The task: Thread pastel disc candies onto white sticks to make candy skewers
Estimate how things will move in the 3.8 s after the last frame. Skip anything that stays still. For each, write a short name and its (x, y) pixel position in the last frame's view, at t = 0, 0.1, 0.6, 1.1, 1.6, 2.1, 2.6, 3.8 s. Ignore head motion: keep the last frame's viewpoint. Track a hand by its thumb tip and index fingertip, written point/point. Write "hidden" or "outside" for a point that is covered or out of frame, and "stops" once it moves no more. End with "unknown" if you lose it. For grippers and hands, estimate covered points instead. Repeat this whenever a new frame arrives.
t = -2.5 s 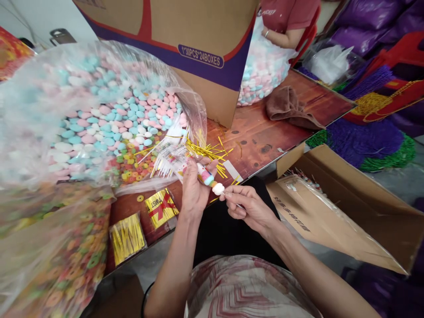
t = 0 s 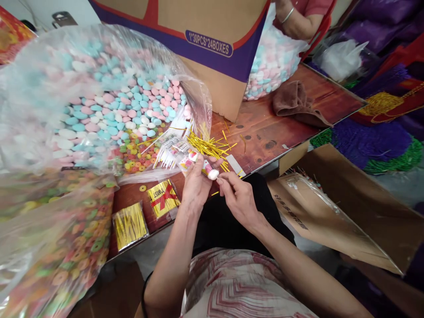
left hand: (206, 150)/(207, 158) (205, 151)/(203, 156) (201, 152)/(201, 158) (209, 153)/(210, 160) (213, 155)/(213, 160) (211, 157)/(211, 162) (222, 160)/(222, 162) (214, 151)/(214, 158)
right hand: (219, 179)/(214, 180) (217, 180)/(214, 175) (218, 182)/(210, 176) (219, 177)/(217, 176) (220, 177)/(220, 174) (219, 179)/(213, 180) (222, 171)/(224, 178) (219, 172)/(220, 176)

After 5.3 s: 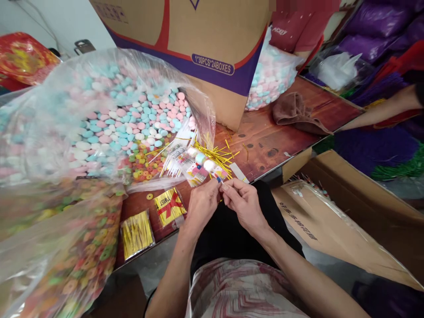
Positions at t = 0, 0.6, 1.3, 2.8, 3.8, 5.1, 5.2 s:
candy skewer in clear printed wrapper: (206, 163) (195, 166) (189, 164) (205, 155) (220, 155) (231, 160) (225, 159)
single gold twist tie: hidden hidden hidden (256, 146) (224, 171) (227, 178) (223, 178)
left hand: (218, 186)/(218, 198) (207, 170)/(211, 174) (208, 180)/(212, 175) (209, 169)/(200, 169) (220, 171)/(214, 174) (229, 176)/(223, 178) (227, 174)/(220, 179)
right hand: (222, 185)/(225, 198) (217, 195)/(217, 206) (210, 177)/(212, 193) (255, 151)/(256, 151) (223, 171)/(223, 177) (226, 180)/(234, 179) (227, 177)/(232, 181)

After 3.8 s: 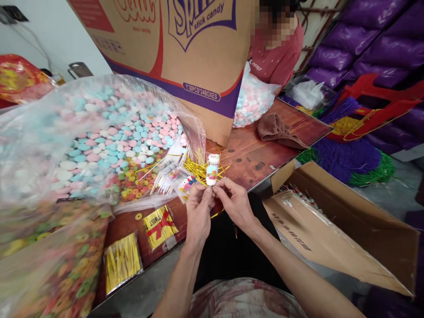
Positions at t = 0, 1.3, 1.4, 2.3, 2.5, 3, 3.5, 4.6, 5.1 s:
candy skewer in clear printed wrapper: (212, 171) (222, 176) (217, 175) (216, 173) (212, 173) (228, 185) (248, 181) hidden hidden
single gold twist tie: (216, 186) (218, 194) (215, 194) (216, 189) (214, 191) (229, 195) hidden hidden hidden
left hand: (212, 187)/(207, 190) (221, 192)/(215, 194) (218, 190)/(213, 195) (218, 188)/(216, 196) (209, 181)/(219, 188) (224, 188)/(231, 200) (268, 202)/(262, 195) outside/(86, 313) unknown
right hand: (215, 186)/(216, 193) (218, 196)/(226, 194) (219, 193)/(224, 196) (219, 192)/(219, 199) (220, 190)/(220, 196) (235, 193)/(234, 201) (264, 205)/(263, 209) (296, 190)/(290, 194) (265, 205)/(258, 213)

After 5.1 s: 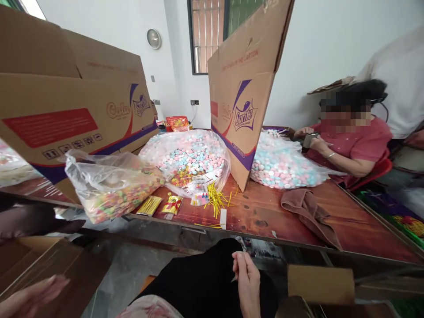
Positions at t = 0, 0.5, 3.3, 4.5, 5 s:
pile of loose gold twist ties: (216, 198) (216, 198) (216, 198) (216, 190) (213, 187)
right hand: (239, 251)/(232, 258) (207, 208)/(207, 212) unknown

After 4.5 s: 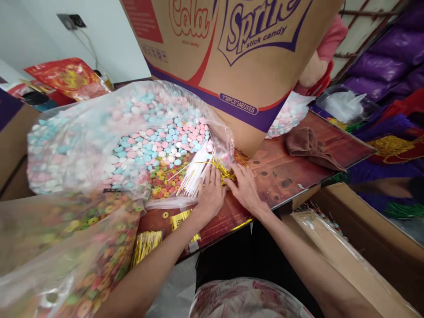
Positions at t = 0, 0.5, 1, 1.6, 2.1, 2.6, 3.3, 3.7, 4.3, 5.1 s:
left hand: (223, 186)/(219, 170) (199, 161)/(201, 161) (215, 187)/(217, 188) (175, 171)/(178, 169) (173, 170)/(175, 172) (173, 174)/(174, 173) (169, 171)/(169, 175) (166, 176)/(166, 180) (180, 194)/(179, 194) (170, 189)/(172, 192)
right hand: (225, 177)/(228, 163) (215, 200)/(210, 183) (228, 179)/(218, 176) (191, 182)/(188, 186) (192, 177)/(191, 183) (186, 187)/(186, 190) (180, 180)/(180, 185) (192, 183)/(189, 188) (222, 168)/(225, 173) (181, 192)/(181, 195)

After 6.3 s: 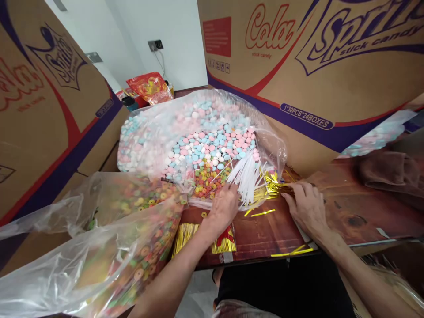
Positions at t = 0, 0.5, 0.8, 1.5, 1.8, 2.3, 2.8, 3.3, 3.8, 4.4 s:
pile of loose gold twist ties: (274, 186) (284, 192) stops
single white stick: hidden hidden hidden hidden hidden (235, 169) (226, 175) (230, 179) (226, 180) (225, 200)
pale blue disc candy: hidden hidden hidden hidden hidden (228, 177) (226, 186) (222, 190) (217, 192) (211, 188)
left hand: (233, 193)/(236, 192) (205, 185)/(204, 179) (212, 169)/(213, 168) (201, 152)/(201, 145) (203, 152)/(203, 148) (226, 174)/(225, 174) (228, 189)/(224, 183) (228, 191)/(224, 185) (224, 192)/(219, 186) (214, 189)/(210, 182)
right hand: (285, 192)/(286, 187) (218, 178)/(212, 176) (226, 176)/(219, 175) (248, 184)/(244, 186) (240, 185)/(235, 187) (233, 177)/(228, 177) (230, 185)/(231, 191) (227, 191)/(221, 188) (230, 192)/(221, 191) (235, 208)/(223, 201)

